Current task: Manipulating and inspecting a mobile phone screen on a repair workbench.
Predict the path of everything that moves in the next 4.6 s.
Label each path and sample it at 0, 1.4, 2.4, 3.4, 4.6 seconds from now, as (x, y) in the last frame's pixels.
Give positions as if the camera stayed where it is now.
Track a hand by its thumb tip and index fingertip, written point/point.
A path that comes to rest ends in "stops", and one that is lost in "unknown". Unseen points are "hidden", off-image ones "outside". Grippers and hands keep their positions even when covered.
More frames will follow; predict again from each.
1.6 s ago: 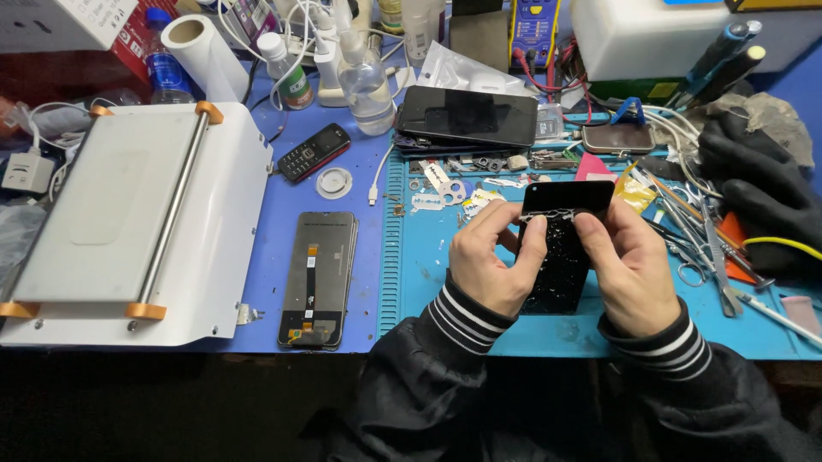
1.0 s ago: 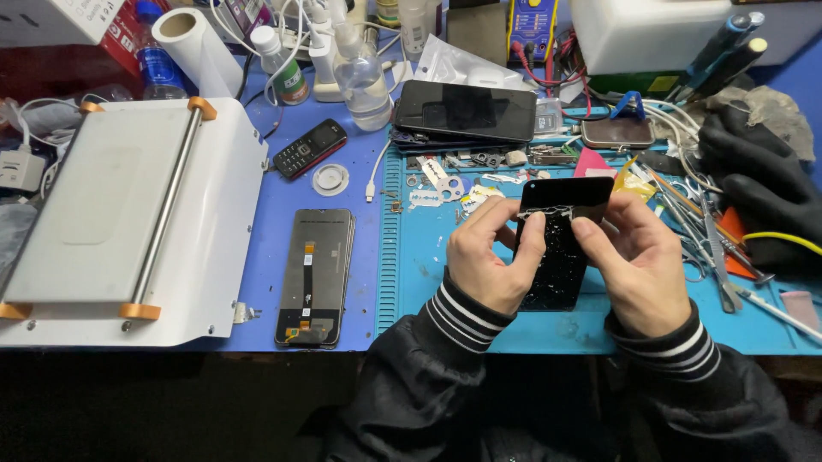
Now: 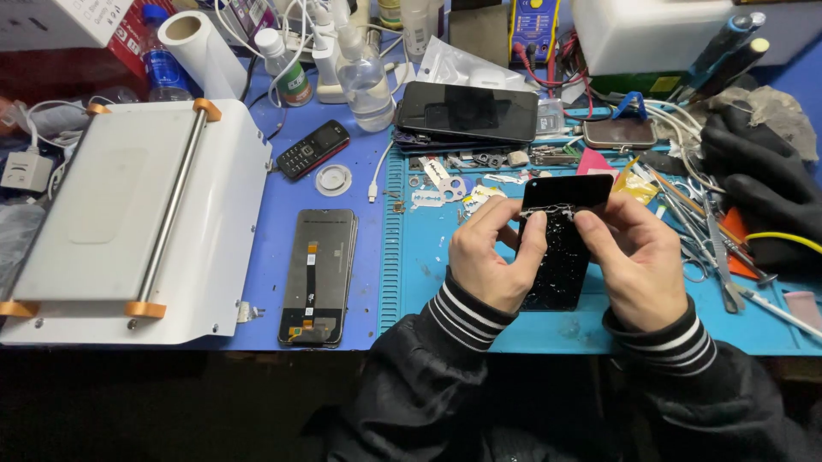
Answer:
right hand: (582, 219)/(578, 206) (617, 211)/(593, 211) (601, 222)/(587, 223) (603, 232)/(586, 213) (603, 212)/(597, 231)

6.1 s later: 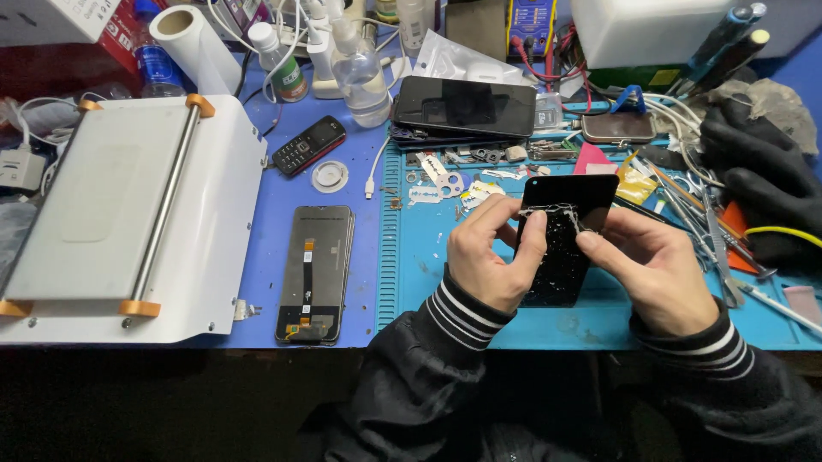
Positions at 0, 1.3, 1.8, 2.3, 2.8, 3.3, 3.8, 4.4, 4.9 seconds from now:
left hand: (537, 213)/(533, 228) (537, 209)/(529, 229) (537, 209)/(532, 226) (539, 210)/(530, 228) (538, 210)/(532, 228) (538, 212)/(533, 229) (507, 202)/(527, 153) (579, 208)/(551, 188) (595, 209)/(538, 201)
right hand: (583, 243)/(573, 214) (598, 214)/(600, 229) (613, 226)/(598, 224) (605, 236)/(601, 225) (595, 243)/(592, 230) (600, 251)/(588, 233) (599, 203)/(591, 194) (601, 214)/(590, 212) (601, 215)/(590, 221)

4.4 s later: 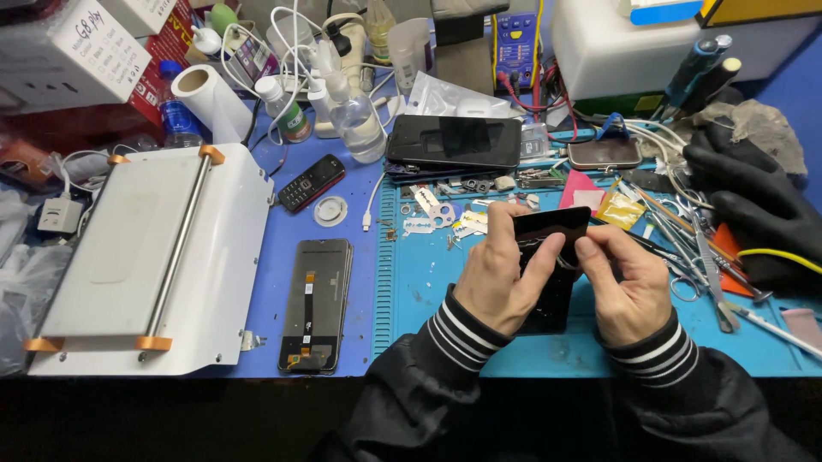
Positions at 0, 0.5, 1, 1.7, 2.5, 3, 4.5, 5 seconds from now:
left hand: (555, 241)/(529, 223) (571, 242)/(519, 235) (572, 247)/(509, 224) (547, 240)/(513, 240) (536, 245)/(520, 238) (525, 244)/(517, 238) (533, 243)/(515, 241) (537, 241)/(512, 237)

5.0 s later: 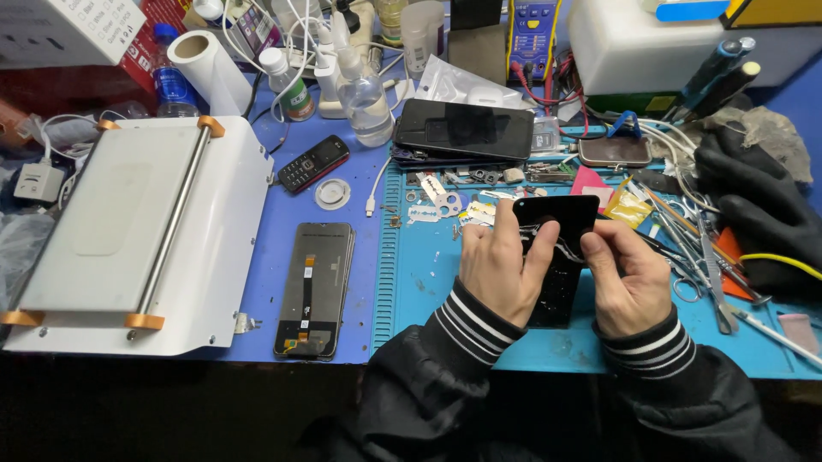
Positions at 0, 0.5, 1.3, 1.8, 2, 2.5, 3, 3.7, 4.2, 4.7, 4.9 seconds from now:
left hand: (554, 231)/(526, 226) (561, 236)/(524, 227) (536, 233)/(526, 228) (542, 230)/(524, 235) (572, 237)/(534, 225) (552, 230)/(526, 226) (522, 225)/(524, 228) (561, 232)/(529, 222) (534, 237)/(523, 205) (533, 236)/(525, 219) (529, 229)/(536, 207)

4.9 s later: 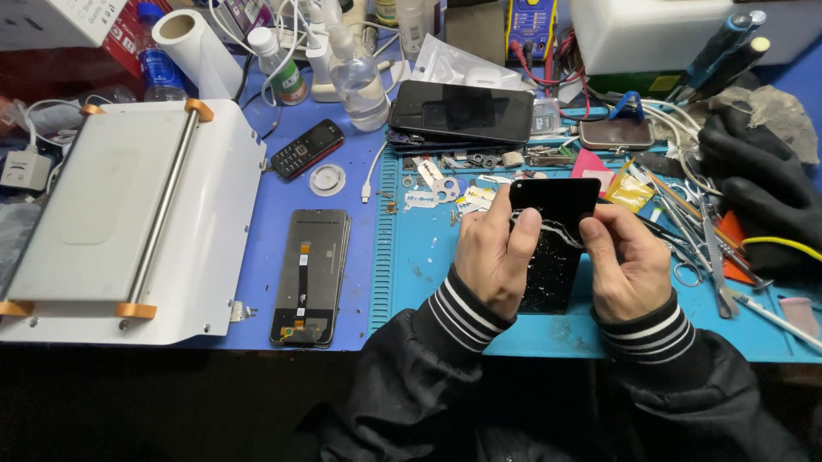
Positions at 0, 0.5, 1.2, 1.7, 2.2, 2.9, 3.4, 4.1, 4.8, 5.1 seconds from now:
left hand: (528, 219)/(535, 196) (535, 228)/(519, 205) (527, 236)/(527, 201) (528, 230)/(527, 203) (538, 235)/(530, 219) (520, 221)/(526, 214) (524, 224)/(519, 216) (555, 232)/(525, 212) (544, 221)/(525, 220) (526, 227)/(520, 224)

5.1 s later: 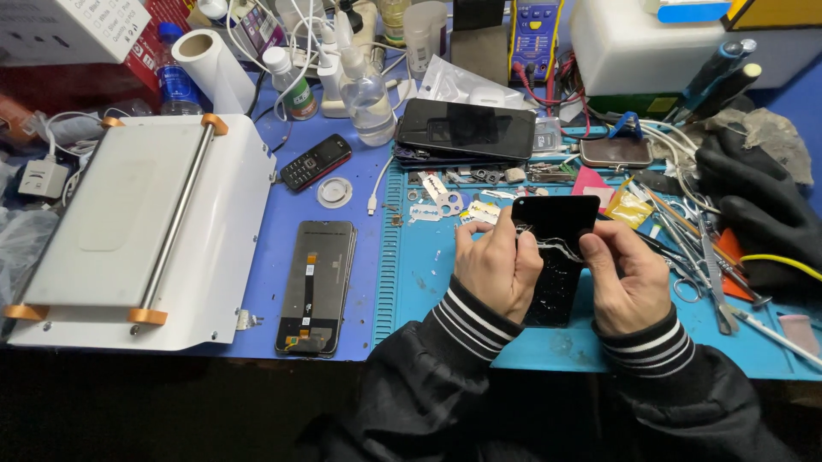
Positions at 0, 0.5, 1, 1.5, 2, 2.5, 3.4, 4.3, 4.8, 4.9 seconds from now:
left hand: (530, 238)/(524, 235) (529, 234)/(524, 231) (533, 231)/(526, 230) (541, 229)/(528, 232) (547, 229)/(536, 225) (527, 250)/(533, 230) (534, 242)/(527, 240) (531, 256)/(537, 226) (524, 256)/(537, 226) (533, 257)/(538, 225)

